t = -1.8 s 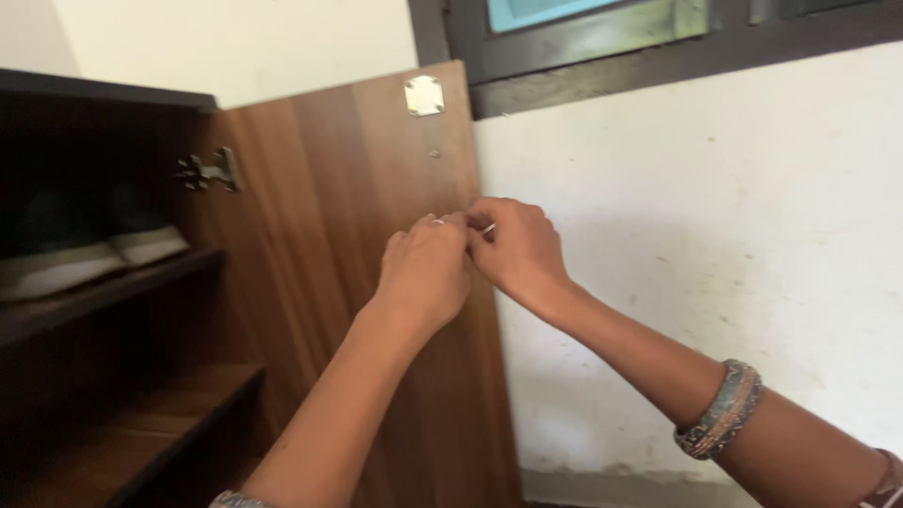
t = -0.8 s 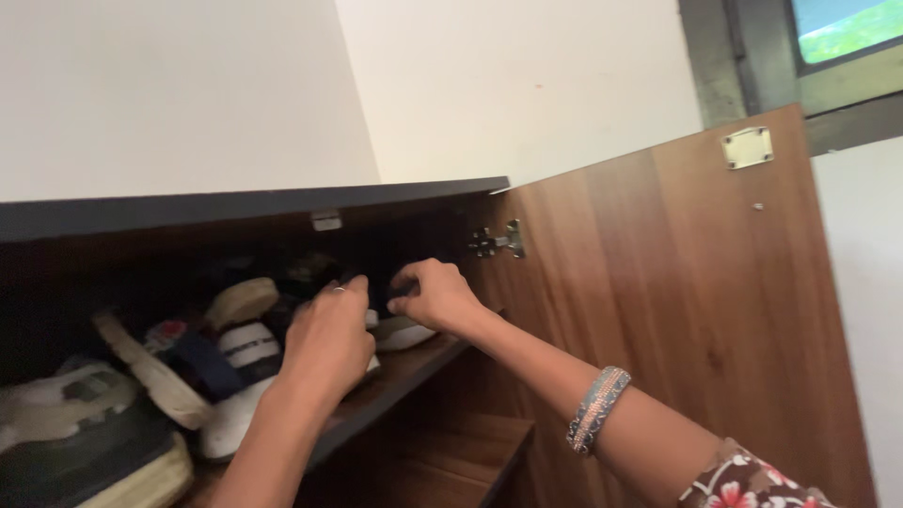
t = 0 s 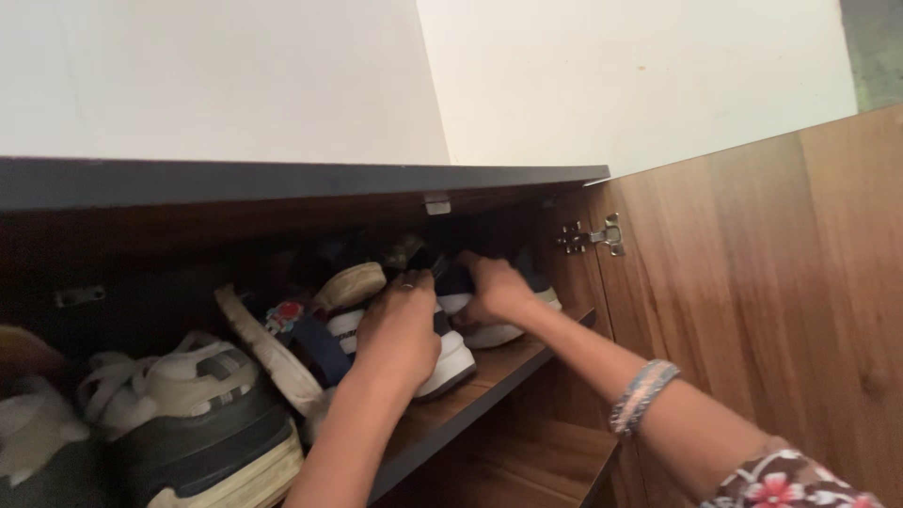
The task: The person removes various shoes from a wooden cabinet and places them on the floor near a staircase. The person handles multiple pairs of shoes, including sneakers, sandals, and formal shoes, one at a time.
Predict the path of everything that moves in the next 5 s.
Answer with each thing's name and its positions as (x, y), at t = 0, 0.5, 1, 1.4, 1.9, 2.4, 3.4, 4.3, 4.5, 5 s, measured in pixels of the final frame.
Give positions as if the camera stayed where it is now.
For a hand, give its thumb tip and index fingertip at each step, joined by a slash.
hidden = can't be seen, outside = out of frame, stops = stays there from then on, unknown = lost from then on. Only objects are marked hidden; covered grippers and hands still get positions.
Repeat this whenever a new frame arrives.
small navy slip-on shoe with white sole: (454, 286) (477, 279) (512, 276) (534, 282) (560, 303) (673, 285) hidden hidden hidden hidden
left hand: (416, 329)/(421, 281) (445, 324)/(443, 250) (465, 343)/(448, 294) (502, 353)/(476, 297) (560, 371)/(518, 312) (664, 347)/(612, 288) outside unknown
right hand: (460, 322)/(461, 265) (486, 319)/(476, 253) (541, 308)/(515, 246) (551, 324)/(541, 250) (578, 348)/(569, 271) (686, 330)/(679, 246) unknown

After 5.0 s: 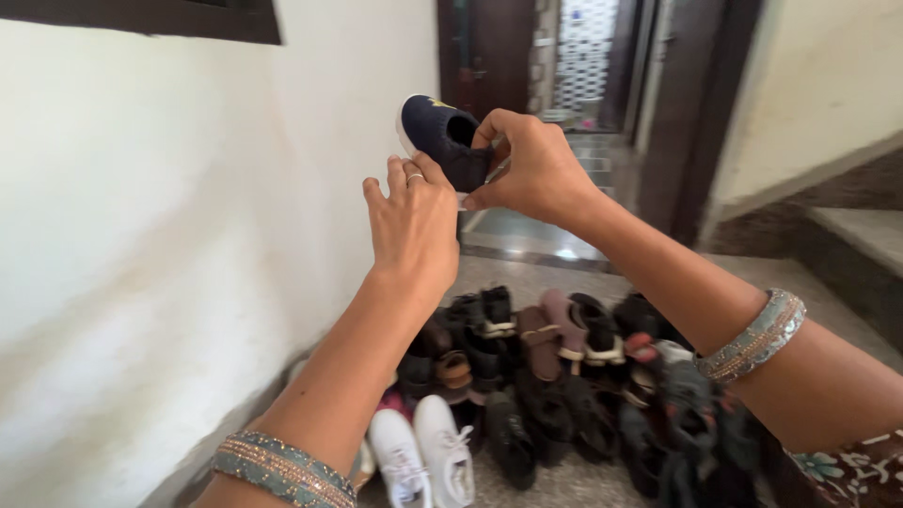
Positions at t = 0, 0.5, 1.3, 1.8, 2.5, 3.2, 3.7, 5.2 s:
small navy slip-on shoe with white sole: (443, 141) (637, 186) (810, 330) (805, 366) (793, 365) (820, 378) hidden hidden
left hand: (430, 237)/(413, 154) (600, 261)/(597, 196) (743, 385)/(754, 336) (754, 419)/(761, 362) (727, 401)/(734, 350) (560, 339)/(559, 285) (383, 359)/(370, 292) unknown
right hand: (473, 210)/(482, 156) (641, 240)/(659, 195) (805, 371)/(835, 341) (807, 403)/(826, 376) (788, 380)/(795, 354) (579, 303)/(584, 293) (395, 308)/(402, 300) unknown

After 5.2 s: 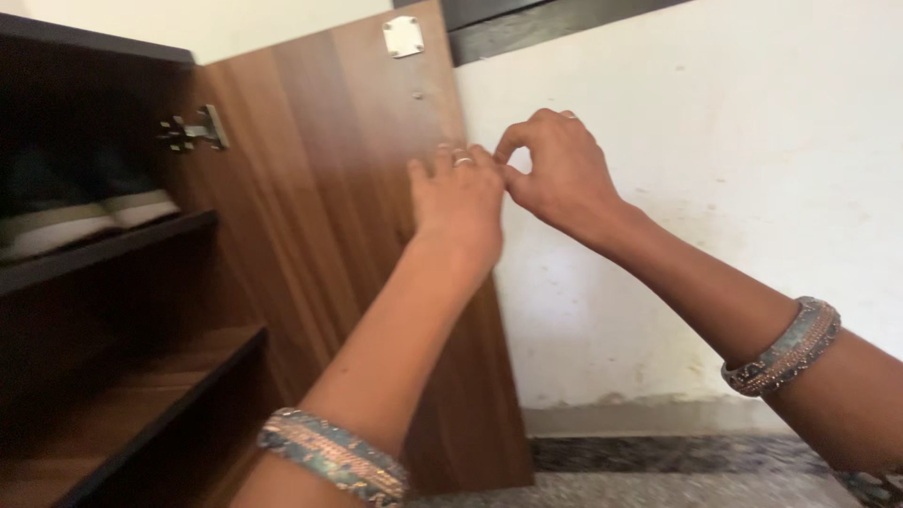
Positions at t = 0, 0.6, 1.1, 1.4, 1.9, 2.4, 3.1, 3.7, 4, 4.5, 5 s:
small olive green strap sandal: hidden outside outside outside outside outside (158, 90) (352, 38) (465, 26) outside outside
left hand: (476, 217)/(469, 144) (174, 198)/(134, 125) outside outside outside outside (172, 189)/(134, 114) (360, 138)/(334, 67) (462, 130)/(442, 58) (653, 83)/outside outside
right hand: (485, 162)/(504, 165) (199, 168)/(217, 156) outside/(1, 147) outside outside (46, 120)/(74, 135) (240, 87)/(253, 99) (418, 35)/(425, 43) (532, 23)/(539, 35) outside outside

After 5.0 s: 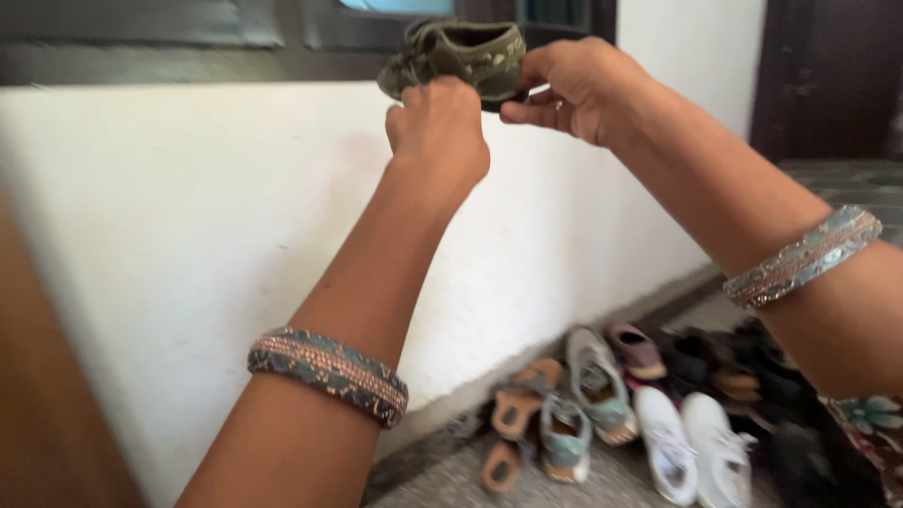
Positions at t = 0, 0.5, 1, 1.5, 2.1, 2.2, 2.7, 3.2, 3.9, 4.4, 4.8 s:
small olive green strap sandal: (457, 63) (648, 135) (849, 160) outside outside outside outside outside outside stops
left hand: (458, 141)/(444, 104) (642, 190)/(635, 166) (832, 208)/(820, 180) outside outside outside outside outside outside (774, 371)/(777, 346) (645, 346)/(655, 321)
right hand: (516, 70)/(506, 83) (698, 135)/(694, 138) outside outside outside outside outside outside outside (799, 347)/(795, 352) (659, 315)/(652, 315)

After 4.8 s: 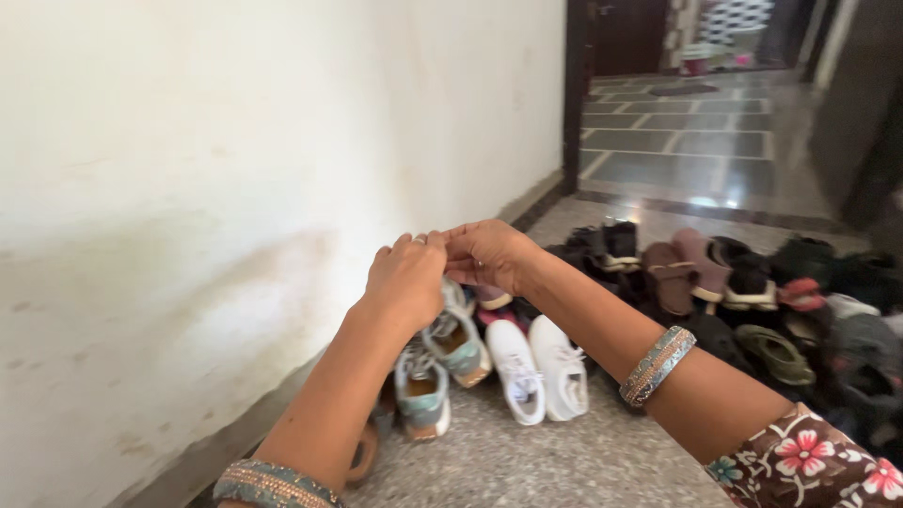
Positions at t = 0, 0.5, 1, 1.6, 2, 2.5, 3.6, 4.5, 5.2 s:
left hand: (423, 285)/(434, 251) (221, 273)/(230, 233) outside unknown
right hand: (439, 243)/(434, 243) (216, 219)/(208, 238) outside unknown

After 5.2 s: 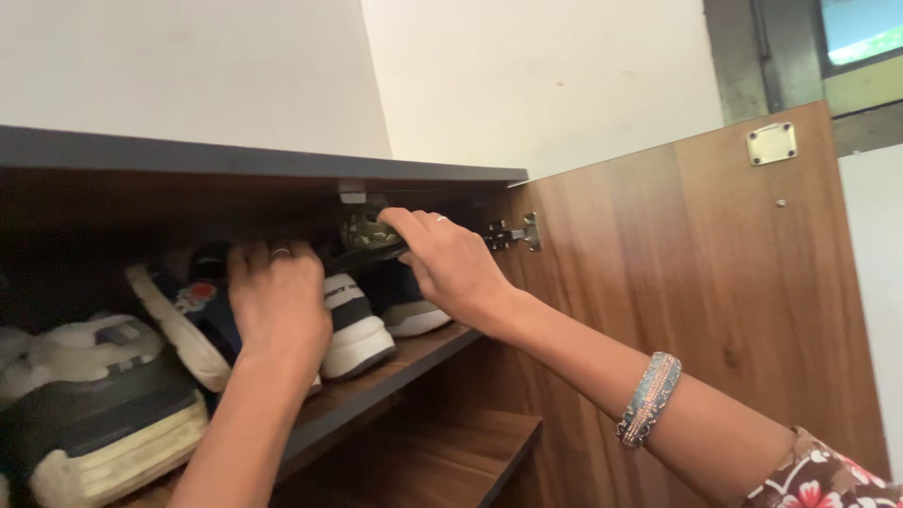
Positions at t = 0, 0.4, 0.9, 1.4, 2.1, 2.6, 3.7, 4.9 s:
small olive green strap sandal: (368, 233) (451, 225) (641, 211) outside outside hidden hidden hidden
left hand: (298, 298)/(291, 251) (379, 290)/(370, 267) (529, 261)/(511, 261) (782, 194)/(729, 214) outside unknown
right hand: (411, 257)/(389, 218) (446, 266)/(446, 214) (592, 246)/(602, 194) (879, 193)/(899, 127) outside unknown

